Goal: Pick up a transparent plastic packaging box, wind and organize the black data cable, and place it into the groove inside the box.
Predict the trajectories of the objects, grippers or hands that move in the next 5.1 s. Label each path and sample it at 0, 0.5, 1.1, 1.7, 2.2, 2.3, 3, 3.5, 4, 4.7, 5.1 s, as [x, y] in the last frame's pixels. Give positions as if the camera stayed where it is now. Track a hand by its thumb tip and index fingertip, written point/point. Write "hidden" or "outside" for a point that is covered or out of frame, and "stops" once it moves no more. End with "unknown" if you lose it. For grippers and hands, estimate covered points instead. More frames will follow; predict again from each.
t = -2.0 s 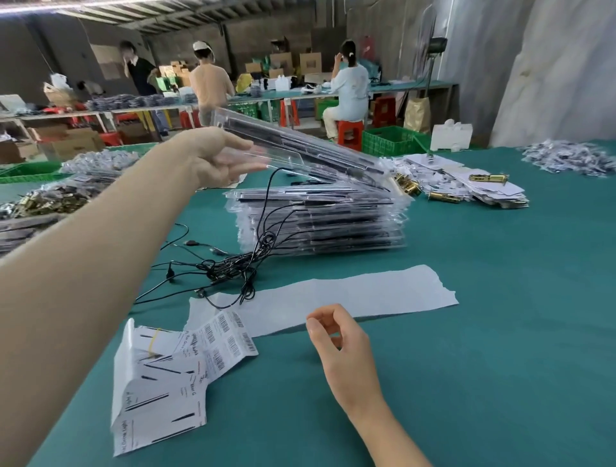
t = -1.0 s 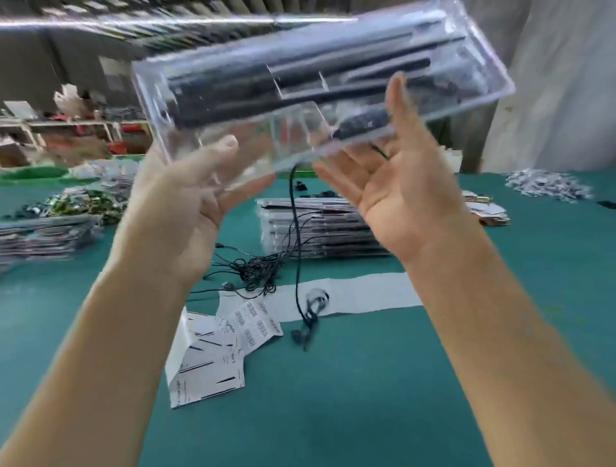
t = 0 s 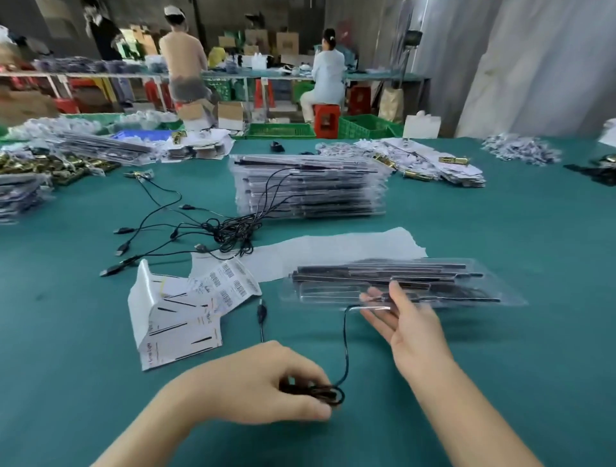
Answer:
transparent plastic packaging box: [399, 283] [386, 291] stops
black data cable: [316, 390] [316, 397] [284, 343] [275, 337] [323, 301] [304, 305] [289, 294] [289, 292] [293, 304] [298, 303] [298, 303]
left hand: [332, 405]/[335, 399] [334, 388]/[326, 392] [305, 364]/[282, 367] [283, 311]/[312, 308] [331, 290]/[358, 275] [314, 287]/[327, 282] [294, 296]/[301, 284] [294, 289]/[303, 278] [308, 302]/[308, 297] [315, 309]/[313, 299] [325, 307]/[318, 298]
right hand: [388, 281]/[384, 286] [375, 310]/[371, 316] [337, 318]/[318, 313] [331, 299]/[330, 306] [332, 305]/[327, 307] [329, 303]/[326, 308] [322, 312]/[319, 316] [319, 322]/[316, 323] [328, 305]/[316, 302] [313, 318]/[314, 315] [316, 311]/[307, 314]

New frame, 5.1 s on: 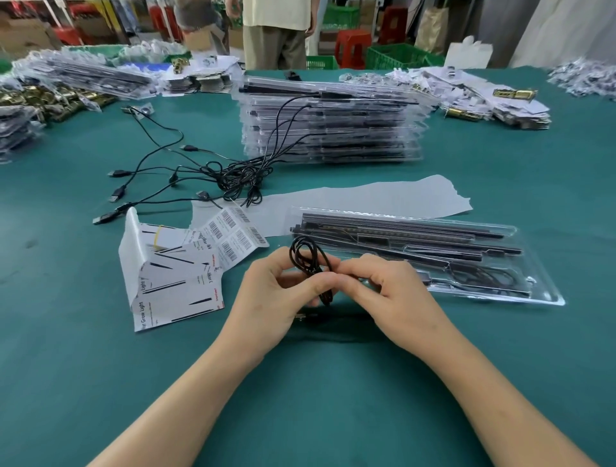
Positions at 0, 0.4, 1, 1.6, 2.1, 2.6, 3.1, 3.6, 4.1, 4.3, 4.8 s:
black data cable: [312, 267] [320, 263] [333, 275] [346, 257] [377, 232] [376, 236] [370, 243] [372, 246] [339, 274] [335, 280] [331, 281]
left hand: [345, 275]/[336, 262] [338, 274]/[343, 250] [349, 292]/[352, 264] [347, 274]/[333, 277] [389, 330]/[369, 272] [359, 334]/[353, 325] [356, 324]/[349, 311] [333, 294]/[330, 296] [334, 277]/[311, 258] [340, 279]/[316, 252] [331, 278]/[322, 258]
right hand: [333, 277]/[322, 280] [339, 269]/[331, 278] [338, 278]/[328, 284] [344, 258]/[334, 270] [379, 231]/[361, 237] [377, 238]/[369, 240] [373, 244]/[365, 250] [373, 249]/[367, 250] [344, 276]/[346, 297] [344, 281]/[340, 309] [323, 305]/[340, 316]

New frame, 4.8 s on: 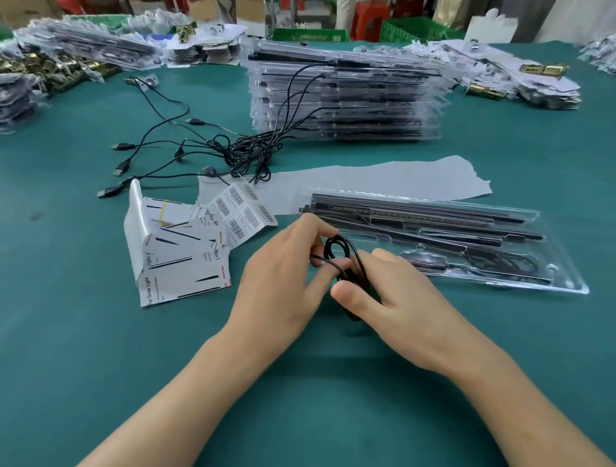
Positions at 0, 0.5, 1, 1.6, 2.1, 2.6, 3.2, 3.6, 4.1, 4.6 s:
transparent plastic packaging box: [433, 238] [433, 238] [433, 238] [433, 238] [433, 238] [433, 238] [433, 238] [433, 238] [424, 262] [423, 268]
black data cable: [345, 262] [364, 251] [370, 242] [342, 252] [326, 292] [339, 283] [363, 280] [347, 300] [407, 364] [397, 360]
left hand: [344, 259]/[335, 238] [315, 242]/[332, 229] [336, 259]/[334, 254] [333, 266]/[329, 234] [345, 265]/[331, 298] [333, 278]/[324, 296] [348, 289]/[323, 305] [323, 259]/[330, 224] [375, 338]/[365, 300] [366, 324]/[354, 310]
right hand: [337, 286]/[351, 298] [365, 253]/[371, 275] [372, 239]/[362, 266] [349, 273]/[360, 278] [372, 289]/[349, 284] [372, 300]/[361, 305] [348, 272]/[361, 305] [355, 281]/[340, 294] [403, 342]/[395, 375] [388, 335]/[395, 371]

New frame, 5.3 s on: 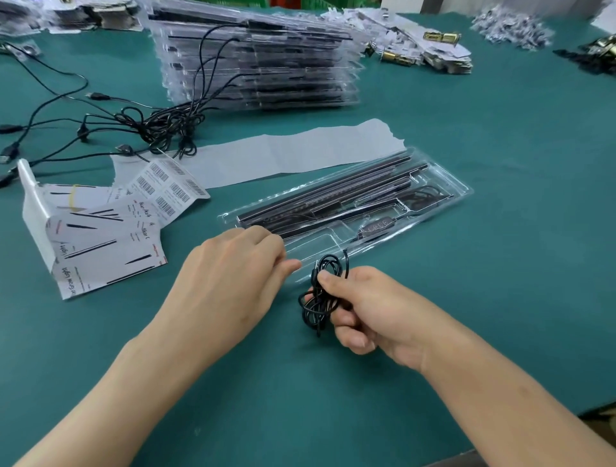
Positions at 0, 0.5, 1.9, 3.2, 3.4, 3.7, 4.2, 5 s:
transparent plastic packaging box: [346, 214] [345, 214] [338, 218] [336, 214] [337, 214] [338, 211] [345, 205] [355, 204]
black data cable: [322, 292] [318, 293] [315, 284] [295, 268] [297, 262] [297, 263] [283, 264] [283, 257]
left hand: [298, 258]/[273, 269] [289, 240]/[269, 259] [306, 290]/[276, 280] [298, 301]/[284, 285] [288, 294]/[282, 284] [278, 293]/[279, 286] [251, 283]/[237, 265] [261, 285]/[249, 282]
right hand: [318, 274]/[329, 297] [317, 275]/[323, 299] [333, 273]/[316, 295] [309, 265]/[312, 303] [310, 267]/[320, 305] [322, 285]/[332, 255] [314, 263]/[311, 255] [303, 253]/[326, 255]

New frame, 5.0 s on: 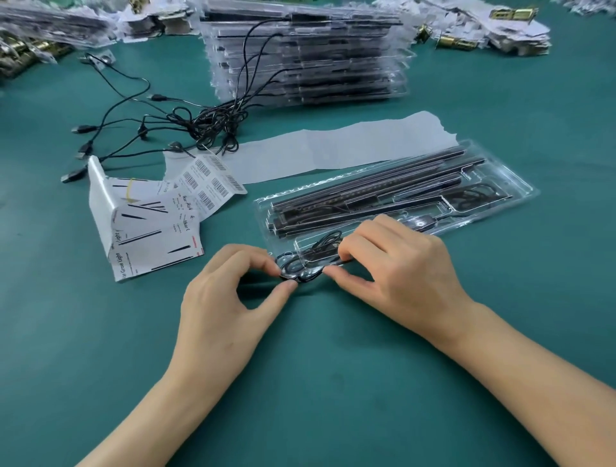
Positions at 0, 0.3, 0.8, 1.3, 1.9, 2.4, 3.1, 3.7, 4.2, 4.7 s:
black data cable: [312, 256] [313, 256] [321, 248] [321, 247] [328, 244] [328, 244] [315, 248] [319, 246] stops
left hand: [288, 283]/[276, 279] [293, 278]/[274, 278] [305, 267]/[276, 242] [280, 281]/[286, 226] [288, 296]/[283, 262] [289, 291]/[285, 262] [288, 300]/[287, 262] [302, 306]/[304, 263] [309, 302]/[312, 259] [306, 307]/[306, 268]
right hand: [332, 253]/[357, 257] [329, 253]/[355, 255] [353, 256]/[354, 257] [355, 250]/[351, 244] [363, 253]/[367, 248] [355, 257]/[370, 251] [355, 241]/[352, 241] [344, 248]/[344, 245] [336, 252]/[349, 250] [328, 253]/[330, 236]

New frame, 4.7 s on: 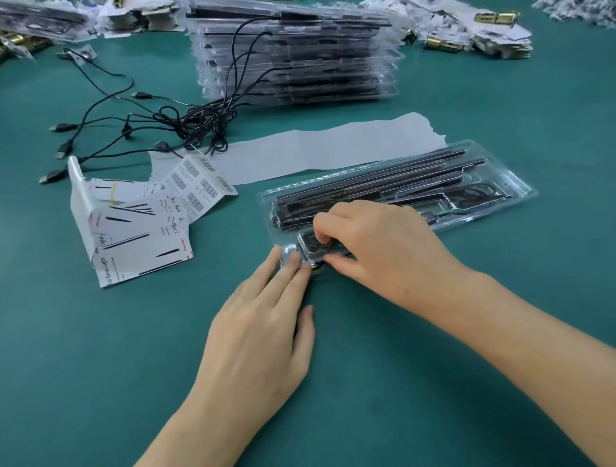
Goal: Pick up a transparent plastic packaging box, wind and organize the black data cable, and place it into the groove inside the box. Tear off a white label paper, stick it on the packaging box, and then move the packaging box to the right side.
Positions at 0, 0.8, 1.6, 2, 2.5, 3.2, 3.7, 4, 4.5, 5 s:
transparent plastic packaging box: [393, 198] [393, 198] [390, 201] [389, 203] [400, 209] stops
black data cable: [313, 246] [315, 245] [328, 235] stops
white printed label: [145, 261] [145, 261] [145, 261] [145, 261] [145, 261] [145, 261] [159, 255] [206, 227] [300, 209] [362, 214]
left hand: [300, 309]/[300, 270] [306, 309]/[306, 266] [313, 254]/[309, 248] [310, 259]/[305, 254] [292, 264]/[303, 248] [160, 231]/[159, 234] [160, 233]/[159, 235] [155, 230]/[161, 231] [282, 186]/[272, 178] [337, 250]/[317, 235]
right hand: [322, 255]/[324, 237] [318, 252]/[325, 239] [377, 279]/[372, 266] [366, 295]/[359, 270] [335, 256]/[335, 239] [151, 252]/[196, 228] [185, 229]/[203, 229] [229, 200]/[230, 201] [319, 172]/[319, 192] [377, 205]/[370, 215]

